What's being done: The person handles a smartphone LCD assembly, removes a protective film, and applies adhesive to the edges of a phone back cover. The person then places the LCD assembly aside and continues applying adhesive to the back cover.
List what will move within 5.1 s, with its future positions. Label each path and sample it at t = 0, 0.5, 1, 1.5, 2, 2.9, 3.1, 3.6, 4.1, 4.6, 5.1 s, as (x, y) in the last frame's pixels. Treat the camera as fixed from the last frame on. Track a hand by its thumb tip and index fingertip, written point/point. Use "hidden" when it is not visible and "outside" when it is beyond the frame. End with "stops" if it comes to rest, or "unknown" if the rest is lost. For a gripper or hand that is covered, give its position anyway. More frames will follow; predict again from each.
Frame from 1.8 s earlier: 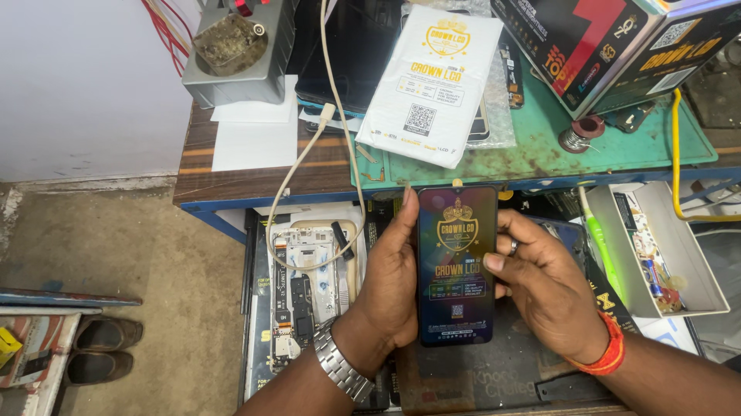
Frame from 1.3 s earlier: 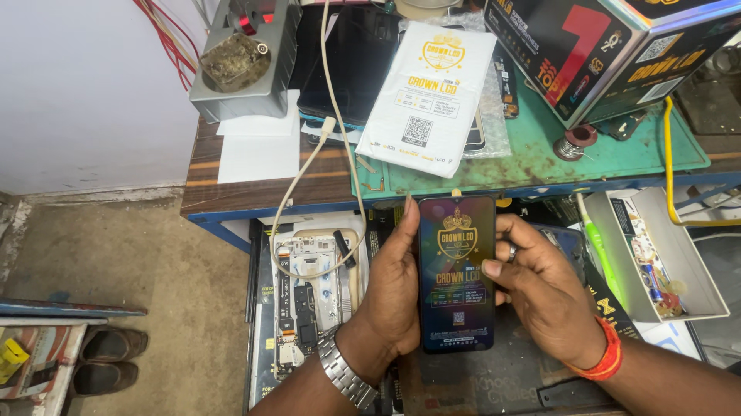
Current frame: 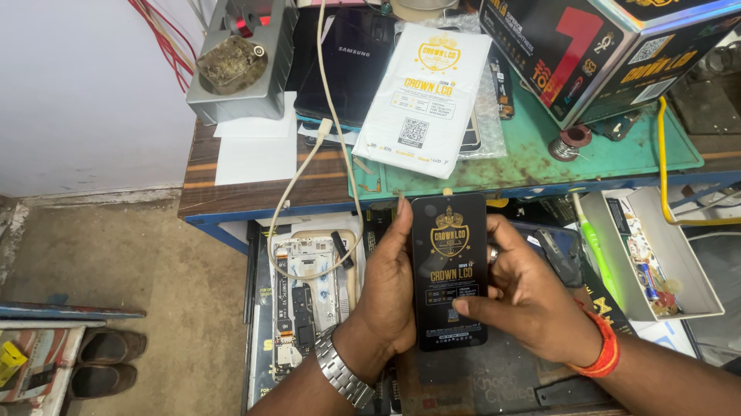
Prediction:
Crown LCD screen panel with green backing: (449, 273) (462, 271) (451, 284) (446, 290) (446, 289) (450, 280) (447, 271) (449, 268) (448, 261) (445, 257) (445, 256)
black phone chassis with battery and circuit board: (450, 275) (464, 272) (457, 285) (452, 291) (452, 290) (451, 282) (447, 273) (449, 270) (448, 264) (445, 260) (445, 258)
left hand: (395, 199)/(470, 211) (442, 213)/(479, 223) (449, 222)/(458, 239) (453, 228)/(463, 241) (452, 225)/(466, 240) (451, 220)/(463, 233) (423, 209)/(454, 226) (400, 216)/(451, 225) (383, 223)/(434, 207) (381, 217)/(456, 209) (384, 213)/(459, 202)
right hand: (454, 303)/(447, 225) (469, 282)/(470, 230) (501, 269)/(488, 254) (493, 274)/(487, 272) (494, 270)/(488, 268) (497, 261)/(461, 236) (458, 315)/(448, 223) (457, 322)/(435, 266) (466, 291)/(445, 264) (460, 305)/(443, 254) (461, 300)/(444, 252)

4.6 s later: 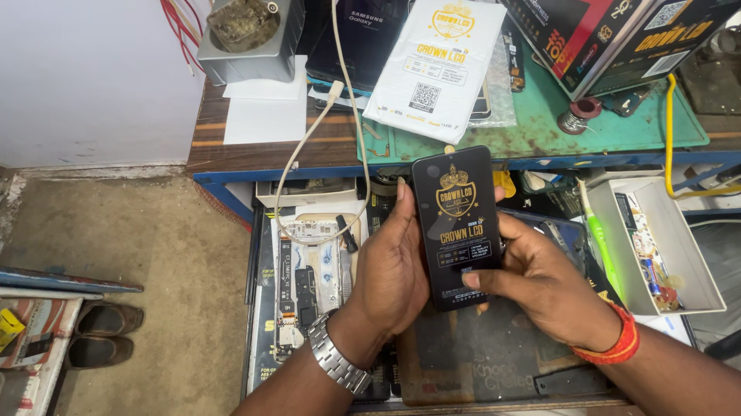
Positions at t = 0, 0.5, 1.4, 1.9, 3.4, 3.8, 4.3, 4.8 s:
left hand: (397, 182)/(474, 179) (400, 179)/(477, 171) (409, 184)/(477, 184) (397, 184)/(465, 180) (396, 184)/(473, 182) (398, 184)/(471, 180) (403, 185)/(471, 180) (411, 192)/(459, 186)
right hand: (470, 279)/(455, 228) (471, 273)/(455, 225) (492, 231)/(474, 225) (460, 286)/(458, 200) (466, 300)/(454, 212) (466, 297)/(455, 213) (464, 294)/(451, 221) (495, 225)/(466, 234)

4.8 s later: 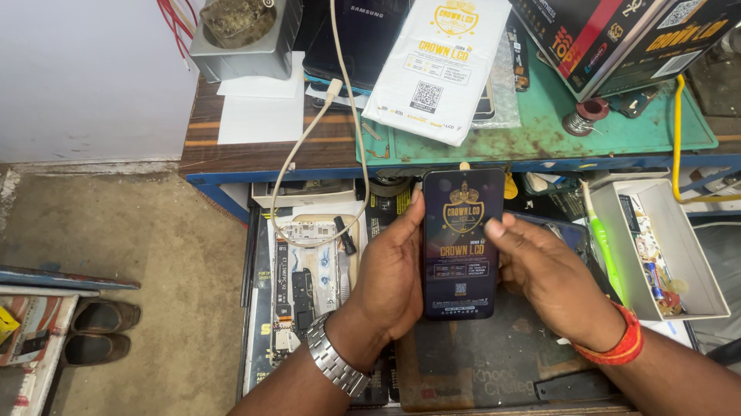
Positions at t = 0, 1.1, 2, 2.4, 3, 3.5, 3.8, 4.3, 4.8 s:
left hand: (411, 193)/(460, 188) (403, 186)/(475, 184) (401, 185)/(475, 182) (401, 188)/(471, 181) (403, 186)/(474, 180) (410, 189)/(476, 186) (419, 199)/(481, 192) (418, 198)/(484, 195) (416, 196)/(486, 197)
right hand: (496, 227)/(467, 236) (474, 284)/(455, 233) (468, 303)/(455, 220) (469, 302)/(454, 220) (475, 300)/(454, 216) (463, 294)/(461, 219) (456, 282)/(460, 216) (458, 283)/(462, 218) (459, 278)/(458, 223)

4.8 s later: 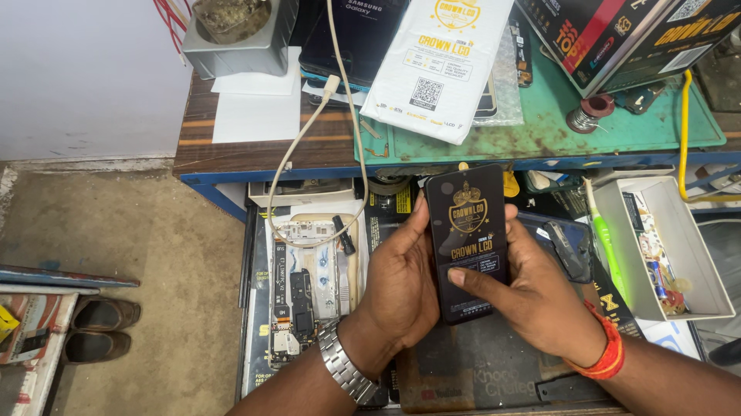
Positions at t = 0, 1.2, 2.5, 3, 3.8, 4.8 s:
Crown LCD screen panel with green backing: (469, 244) (459, 236) (452, 236) (452, 239) (459, 234) (464, 238)
black phone chassis with battery and circuit board: (467, 246) (459, 238) (453, 239) (452, 241) (459, 236) (464, 241)
left hand: (417, 194)/(489, 195) (407, 183)/(480, 179) (401, 181)/(474, 182) (401, 184)/(474, 186) (431, 192)/(466, 193) (501, 244)/(439, 173)
right hand: (460, 278)/(459, 221) (484, 268)/(461, 221) (482, 311)/(449, 212) (482, 310)/(448, 208) (464, 306)/(448, 225) (470, 303)/(478, 253)

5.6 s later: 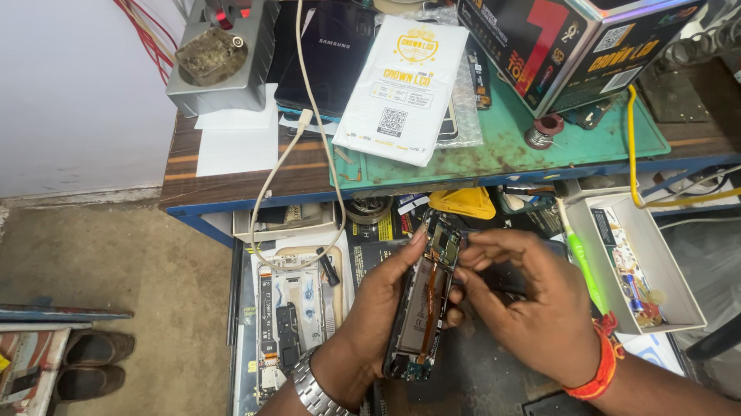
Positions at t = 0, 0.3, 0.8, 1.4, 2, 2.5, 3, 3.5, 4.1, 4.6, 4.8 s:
left hand: (414, 233)/(458, 256) (418, 235)/(462, 252) (426, 239)/(468, 265) (433, 241)/(463, 283) (440, 248)/(461, 285) (435, 244)/(461, 283) (435, 246)/(462, 280) (410, 234)/(452, 254) (416, 237)/(455, 265) stops
right hand: (468, 275)/(478, 234) (460, 277)/(464, 235) (457, 281)/(465, 243) (458, 281)/(465, 259) (455, 283)/(461, 267) (461, 280)/(480, 251) (461, 283)/(476, 250) (459, 276)/(474, 243) (459, 280)/(461, 250) (456, 277)/(469, 254) (456, 277)/(471, 257)

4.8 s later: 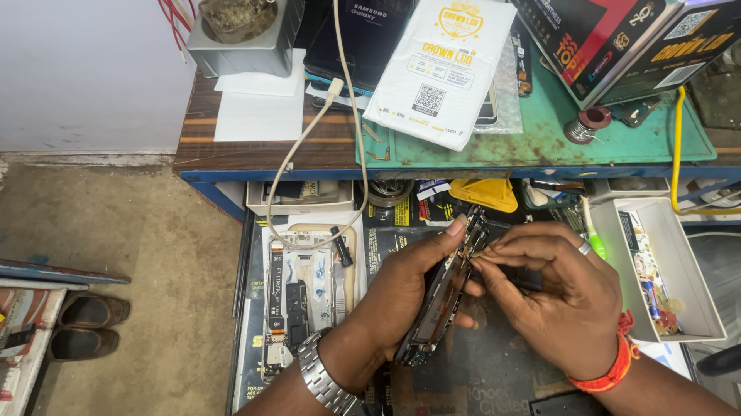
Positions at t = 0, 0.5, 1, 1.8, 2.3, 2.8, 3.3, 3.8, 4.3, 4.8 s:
Crown LCD screen panel with green backing: (438, 287) (434, 286) (456, 277) (475, 276) (457, 281) (466, 275) (476, 300) (470, 296) (456, 294) (469, 260)
black phone chassis with battery and circuit board: (445, 288) (441, 287) (458, 277) (496, 263) (565, 246) (546, 270) (547, 248) (547, 252) (558, 258) (537, 275)
left hand: (455, 222)/(484, 257) (452, 222)/(482, 255) (461, 226)/(473, 207) (480, 241)/(486, 197) (474, 236)/(485, 210) (474, 240)/(497, 234) (514, 342)/(513, 252) (498, 312)/(502, 255) (483, 300)/(479, 268) (468, 271)/(490, 251)
right hand: (486, 265)/(506, 245) (489, 269)/(490, 248) (515, 258)/(496, 230) (486, 351)/(523, 250) (549, 341)/(596, 239) (542, 361)/(561, 275) (532, 336)/(545, 280) (544, 339)/(549, 278) (555, 330)/(557, 270) (534, 327)/(566, 282)

